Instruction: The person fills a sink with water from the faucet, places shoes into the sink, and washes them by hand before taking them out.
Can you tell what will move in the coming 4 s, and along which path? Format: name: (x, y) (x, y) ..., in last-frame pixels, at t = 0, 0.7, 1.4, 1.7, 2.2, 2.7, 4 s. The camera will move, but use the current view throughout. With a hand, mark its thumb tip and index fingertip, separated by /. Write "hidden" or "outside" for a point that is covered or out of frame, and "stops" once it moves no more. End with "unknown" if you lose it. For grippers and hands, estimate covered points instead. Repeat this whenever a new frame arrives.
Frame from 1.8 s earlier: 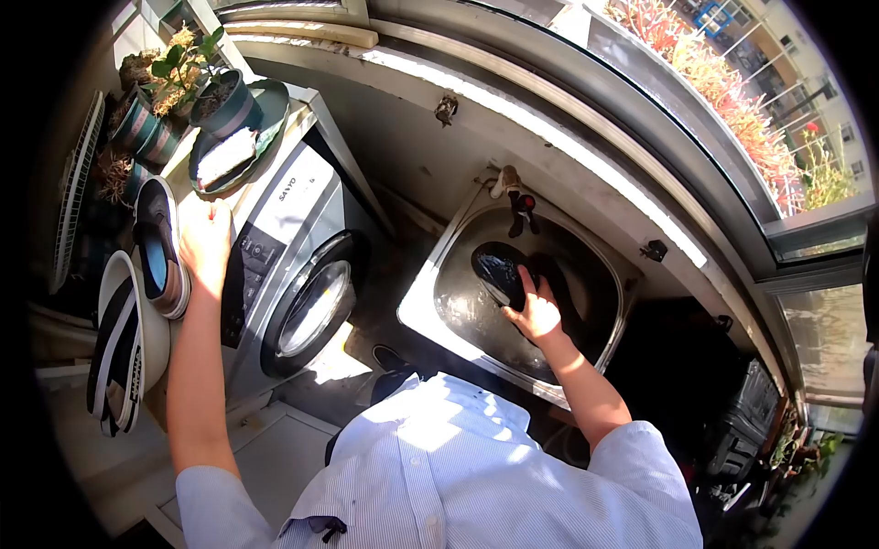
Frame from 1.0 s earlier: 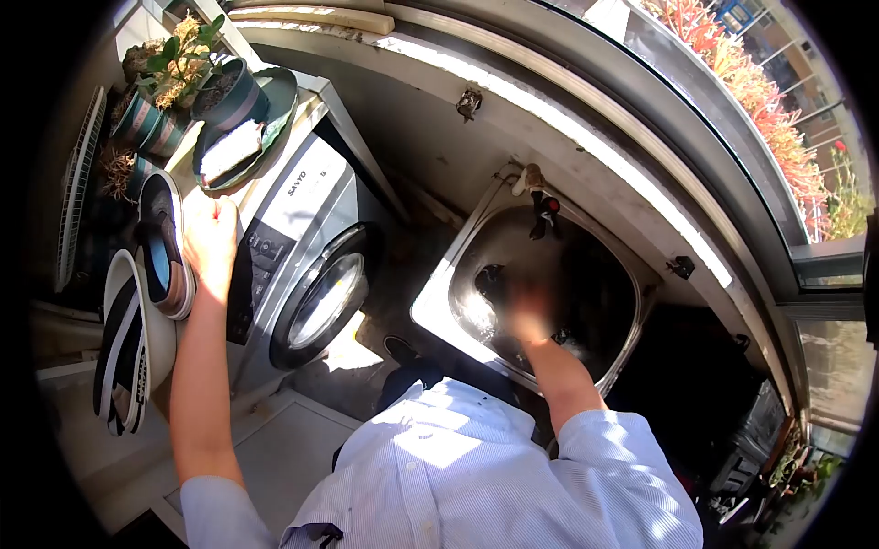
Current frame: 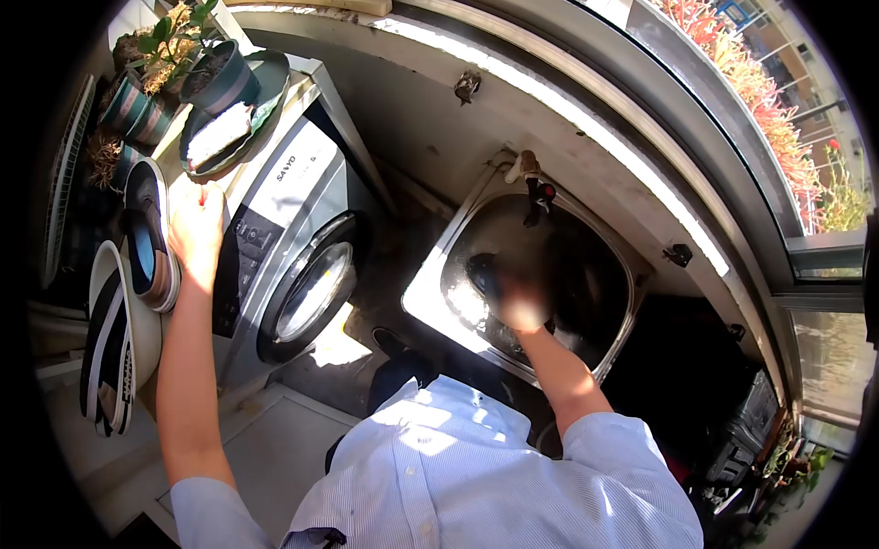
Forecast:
black slip-on shoe: (494, 281) (511, 281) (500, 278) (498, 276) (511, 277) (510, 287) (602, 342)
left hand: (215, 184)/(210, 199) (211, 185)/(207, 200) (215, 184)/(210, 199) (213, 184)/(209, 200) (213, 184)/(207, 199) (215, 184)/(210, 200) (559, 330)/(618, 314)
right hand: (495, 303)/(504, 268) (511, 316)/(532, 272) (498, 307)/(507, 267) (504, 303)/(513, 265) (511, 310)/(530, 269) (506, 308)/(516, 275) (592, 375)/(639, 333)

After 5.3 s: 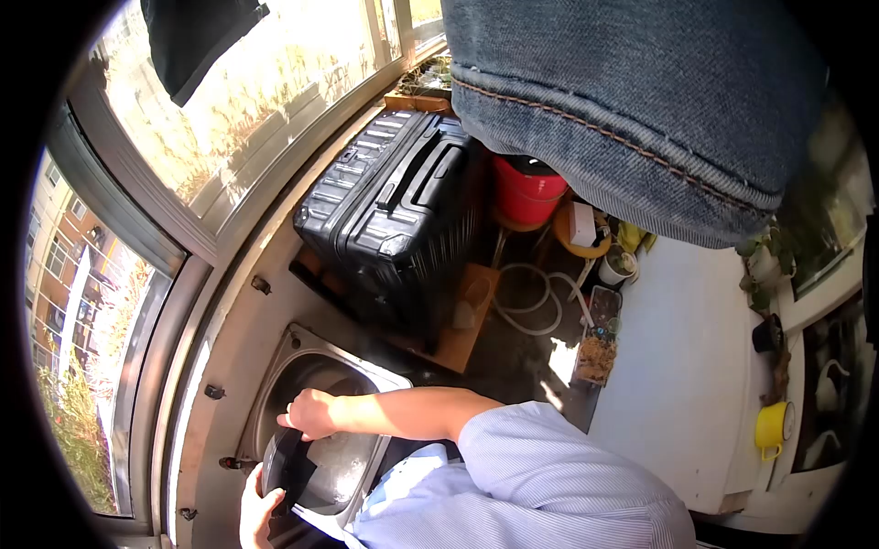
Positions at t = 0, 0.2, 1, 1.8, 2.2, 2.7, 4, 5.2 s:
black slip-on shoe: (287, 465) (273, 457) (267, 441) (258, 442) (283, 432) (290, 418) (268, 455) (288, 402)
left hand: (284, 496)/(267, 470) (261, 494)/(236, 466) (237, 457)/(216, 450) (239, 453)/(246, 464) (263, 446)/(260, 464) (265, 467)/(247, 454) (238, 469)/(250, 453) (300, 455)/(295, 441)
right hand: (309, 438)/(291, 420) (303, 434)/(290, 415) (290, 431)/(289, 409) (230, 431)/(243, 394) (247, 395)/(260, 399) (261, 355)/(282, 363) (208, 440)/(220, 433) (323, 423)/(315, 412)

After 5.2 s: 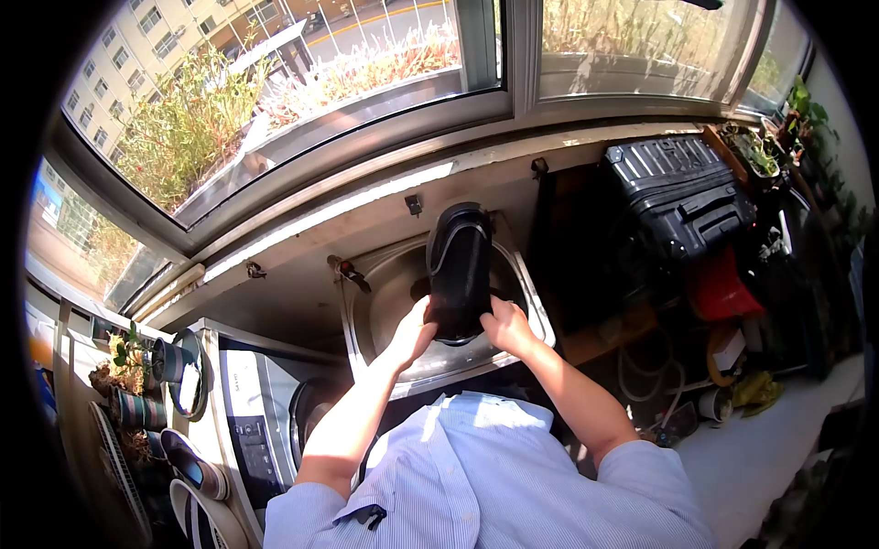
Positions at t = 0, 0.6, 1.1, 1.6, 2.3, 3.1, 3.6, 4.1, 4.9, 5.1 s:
black slip-on shoe: (460, 270) (415, 309) (442, 260) (617, 155) (666, 160) stops
black slip-on shoe: (460, 305) (460, 305) (460, 305) (460, 305) (460, 305) (404, 285) (411, 300) (413, 318) (387, 309) (423, 314)
left hand: (437, 321)/(439, 305) (443, 298)/(432, 258) (426, 299)/(425, 276) (427, 336)/(427, 323) (382, 361)/(384, 361) (354, 409)/(357, 408) (357, 394)/(362, 394) (347, 428)/(352, 428) (350, 435)/(354, 435) (353, 455)/(358, 457)
right hand: (487, 315)/(483, 300) (470, 297)/(451, 258) (474, 301)/(478, 267) (628, 188)/(620, 191) (495, 274)/(499, 263) (446, 330)/(447, 291) (445, 347)/(442, 308) (461, 353)/(454, 317) (459, 329)/(446, 287) (471, 328)/(461, 300)

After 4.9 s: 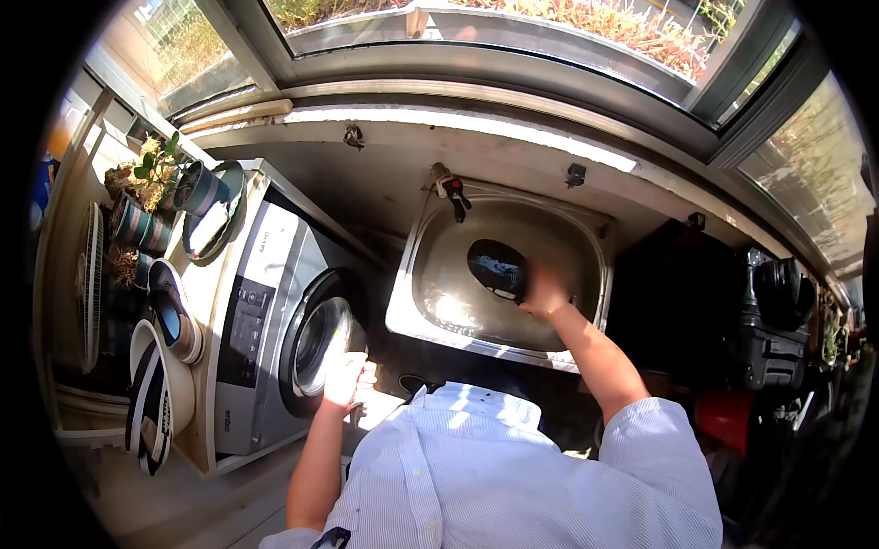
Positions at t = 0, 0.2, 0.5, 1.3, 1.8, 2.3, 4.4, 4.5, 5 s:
black slip-on shoe: (503, 272) (512, 292) (516, 290) (513, 293) (515, 296) (518, 261) (510, 287) (502, 273) (489, 260)
left hand: (362, 358)/(364, 358) (349, 373)/(352, 376) (341, 426)/(342, 428) (350, 412)/(351, 413) (346, 413)/(346, 413) (349, 403)/(351, 407) (342, 415)/(344, 415) (351, 385)/(353, 385) (470, 237)/(479, 246)
right hand: (521, 307)/(534, 261) (527, 308)/(534, 278) (530, 303)/(535, 282) (519, 319)/(535, 278) (525, 309)/(536, 281) (529, 295)/(547, 256) (525, 309)/(524, 277) (522, 299)/(530, 262) (512, 299)/(525, 255)

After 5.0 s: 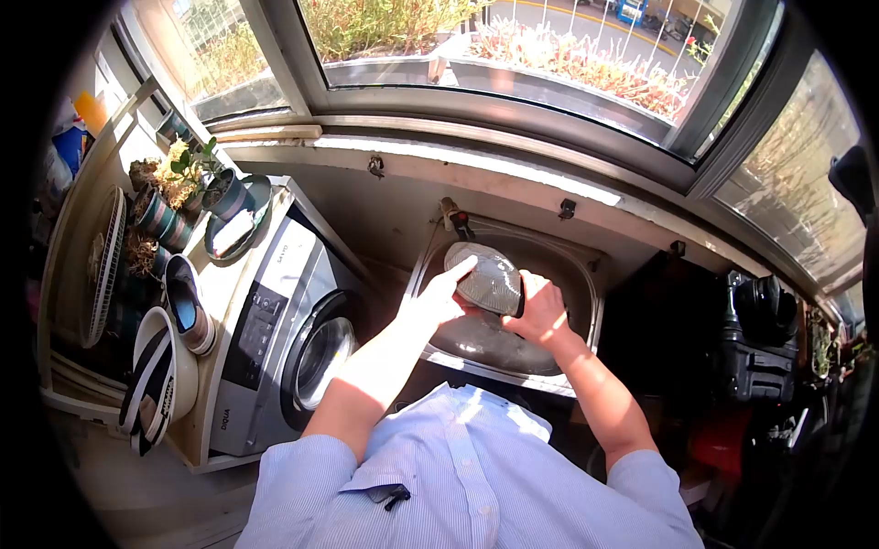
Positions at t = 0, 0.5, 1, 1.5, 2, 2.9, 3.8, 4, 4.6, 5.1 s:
black slip-on shoe: (489, 281) (490, 283) (463, 277) (463, 272) (464, 273) (441, 291) (448, 271) (440, 273) (434, 273) (448, 270)
left hand: (473, 261)/(481, 271) (463, 264)/(466, 259) (430, 267)/(421, 255) (444, 267)/(419, 254) (448, 272)/(428, 256) (431, 289)/(434, 286) (426, 274)/(439, 274) (408, 256)/(447, 260) (437, 263)/(433, 261) (460, 281)/(443, 258)
right hand: (508, 317)/(522, 279) (542, 306)/(526, 308) (503, 292)/(508, 281) (485, 293)/(509, 286) (476, 297)/(499, 288) (494, 291)/(485, 296) (475, 305)/(486, 285) (457, 329)/(463, 302) (465, 311)/(470, 302) (464, 313)/(465, 300)

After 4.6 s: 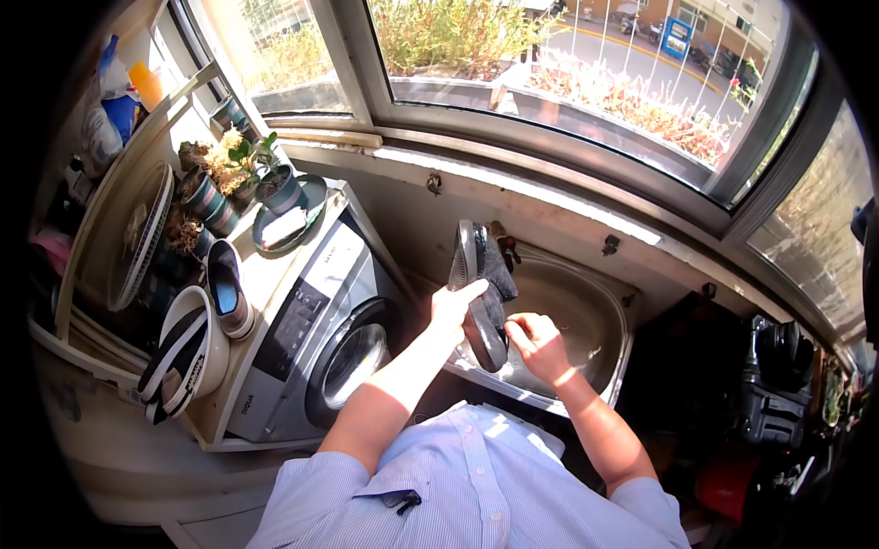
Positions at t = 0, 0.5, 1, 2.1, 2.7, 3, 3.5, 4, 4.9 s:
black slip-on shoe: (482, 292) (495, 291) (499, 296) (478, 299) (489, 301) (475, 302) (481, 303) (486, 302) (799, 408)
left hand: (485, 283)/(481, 280) (506, 302)/(491, 279) (497, 300)/(492, 286) (476, 296)/(475, 291) (477, 308)/(485, 309) (452, 295)/(477, 295) (483, 312)/(484, 298) (481, 315)/(475, 291) (478, 313)/(482, 312)
right hand: (507, 331)/(512, 323) (505, 334)/(507, 321) (518, 329)/(513, 321) (496, 320)/(497, 315) (501, 315)/(497, 314) (516, 301)/(515, 299) (498, 308)/(503, 295) (502, 323)/(518, 298) (811, 419)/(803, 424)

